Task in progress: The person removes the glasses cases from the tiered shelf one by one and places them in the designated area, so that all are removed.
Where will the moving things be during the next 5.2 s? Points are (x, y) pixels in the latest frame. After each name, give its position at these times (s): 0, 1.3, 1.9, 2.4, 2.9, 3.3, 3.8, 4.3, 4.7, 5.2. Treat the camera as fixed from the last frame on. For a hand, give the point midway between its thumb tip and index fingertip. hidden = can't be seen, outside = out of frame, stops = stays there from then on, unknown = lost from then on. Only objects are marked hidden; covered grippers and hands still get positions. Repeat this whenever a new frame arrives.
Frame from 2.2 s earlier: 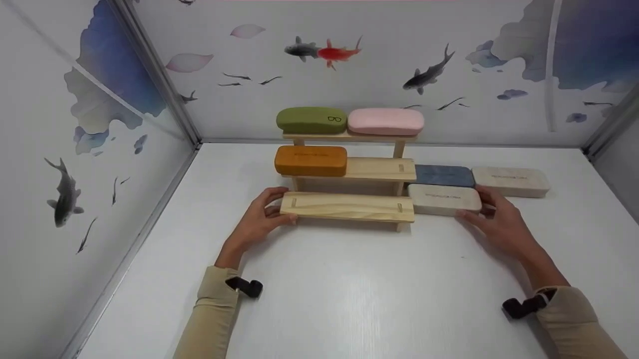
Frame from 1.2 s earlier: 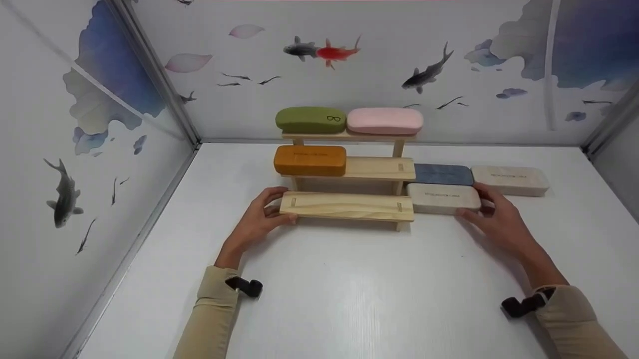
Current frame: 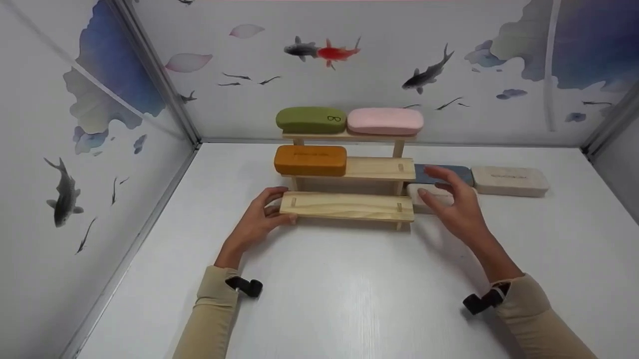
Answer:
orange glasses case: (310, 160) (310, 160) (310, 160) (310, 160) (310, 160) (310, 160) (311, 160) (314, 164) (317, 167) (344, 156)
right hand: (424, 181) (377, 172) (351, 170) (342, 163) (337, 160) (338, 159) (339, 160) (341, 164) (345, 167) (374, 160)

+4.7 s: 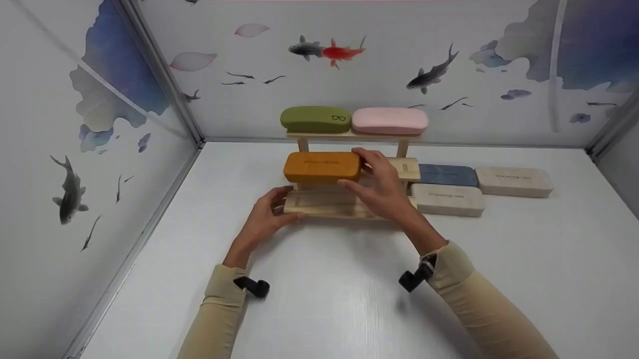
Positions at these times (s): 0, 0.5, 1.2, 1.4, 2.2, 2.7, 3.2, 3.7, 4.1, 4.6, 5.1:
orange glasses case: (321, 167) (348, 155) (373, 159) (383, 162) (412, 170) (427, 172) (447, 174) (463, 175) (473, 180) (481, 189) (501, 188)
right hand: (350, 166) (379, 160) (404, 164) (413, 165) (441, 174) (458, 175) (476, 179) (493, 181) (502, 186) (510, 192) (529, 194)

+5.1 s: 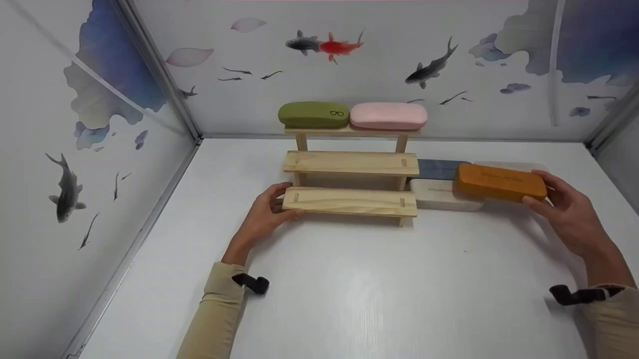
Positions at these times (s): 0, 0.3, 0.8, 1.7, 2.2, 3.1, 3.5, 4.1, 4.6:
orange glasses case: (500, 182) (512, 188) (531, 193) (529, 199) (525, 198) stops
right hand: (528, 188) (540, 192) (557, 197) (559, 199) (553, 195) (553, 186) (543, 173) (504, 164) (462, 162)

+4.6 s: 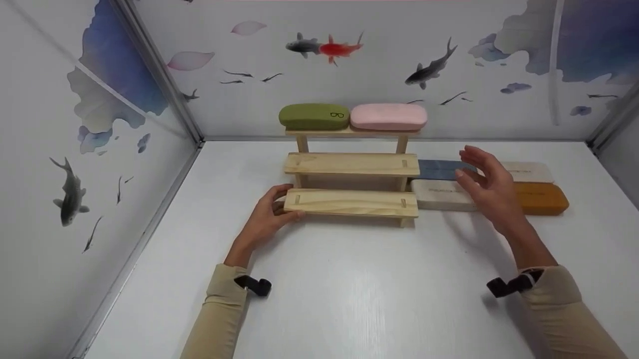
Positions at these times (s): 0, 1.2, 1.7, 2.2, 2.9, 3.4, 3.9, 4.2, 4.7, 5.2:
pink glasses case: (388, 117) (388, 117) (388, 117) (389, 116) (390, 116) (394, 119) (403, 126) (408, 134) (417, 148) (427, 165)
right hand: (463, 163) (424, 135) (420, 123) (414, 119) (412, 119) (415, 125) (427, 133) (435, 141) (445, 155) (454, 170)

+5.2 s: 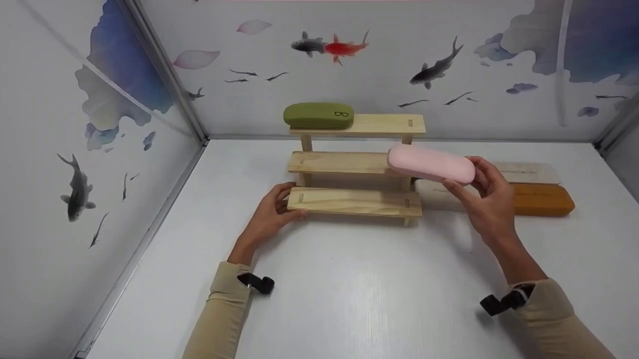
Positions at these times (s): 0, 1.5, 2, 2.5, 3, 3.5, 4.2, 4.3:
pink glasses case: (431, 165) (469, 199) (471, 209) (466, 216) (461, 220) (462, 221) (470, 222) (470, 222)
right hand: (458, 170) (493, 203) (494, 211) (489, 215) (480, 222) (480, 223) (488, 212) (489, 206)

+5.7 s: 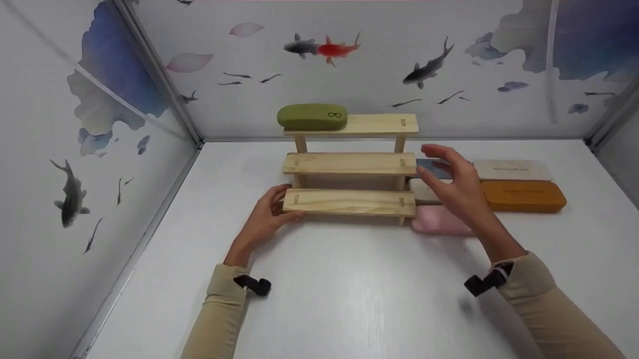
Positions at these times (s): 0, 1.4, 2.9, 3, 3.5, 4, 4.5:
right hand: (423, 160) (363, 131) (338, 115) (338, 115) (334, 121) (336, 123) (345, 121)

